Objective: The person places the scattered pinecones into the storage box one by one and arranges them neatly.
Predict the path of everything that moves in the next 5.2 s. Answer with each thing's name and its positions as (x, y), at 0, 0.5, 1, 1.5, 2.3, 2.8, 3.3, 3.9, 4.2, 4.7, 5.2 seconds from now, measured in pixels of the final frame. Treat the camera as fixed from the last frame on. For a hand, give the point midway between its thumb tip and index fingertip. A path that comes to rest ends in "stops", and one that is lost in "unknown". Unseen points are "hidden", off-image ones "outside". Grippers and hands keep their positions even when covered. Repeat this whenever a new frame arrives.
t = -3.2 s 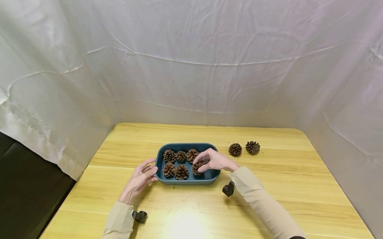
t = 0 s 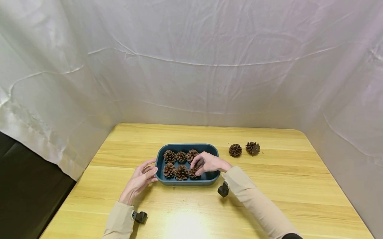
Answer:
right hand: (195, 172) (195, 172) (194, 171) (194, 170) (195, 167) (198, 164) (205, 157) (214, 151) (221, 150) (233, 149) (238, 150)

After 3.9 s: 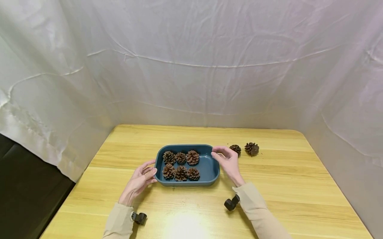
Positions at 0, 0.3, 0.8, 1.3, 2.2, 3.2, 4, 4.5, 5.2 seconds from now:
right hand: (214, 152) (220, 150) (232, 150) (237, 150) (238, 151) (237, 149) stops

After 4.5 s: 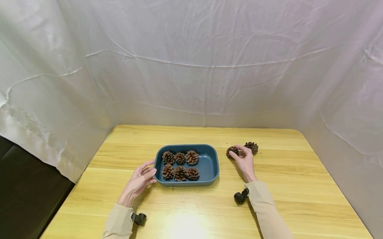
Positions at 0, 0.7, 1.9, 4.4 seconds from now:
brown pinecone: (233, 153) (233, 153) (228, 147) (206, 150)
right hand: (233, 148) (233, 149) (230, 143) (209, 147)

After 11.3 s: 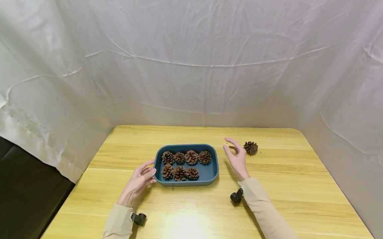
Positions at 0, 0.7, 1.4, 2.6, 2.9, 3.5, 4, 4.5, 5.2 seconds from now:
brown pinecone: (251, 148) (251, 148) (251, 148) (251, 148) (251, 148) (250, 148) (247, 148) (244, 145) (242, 143)
right hand: (225, 142) (235, 141) (242, 140) (252, 141) (251, 142) (251, 144) (248, 144) (247, 143) (243, 141)

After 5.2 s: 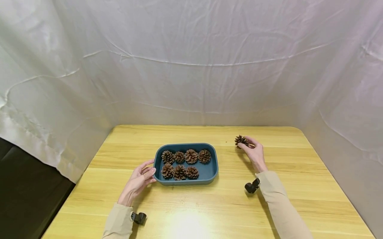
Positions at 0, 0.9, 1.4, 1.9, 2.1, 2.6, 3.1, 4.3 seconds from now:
brown pinecone: (242, 142) (242, 141) (240, 140) (235, 142) (233, 143) (226, 145) (222, 149) (208, 163)
right hand: (242, 140) (243, 139) (240, 136) (234, 139) (231, 139) (225, 142) (219, 147) (205, 161)

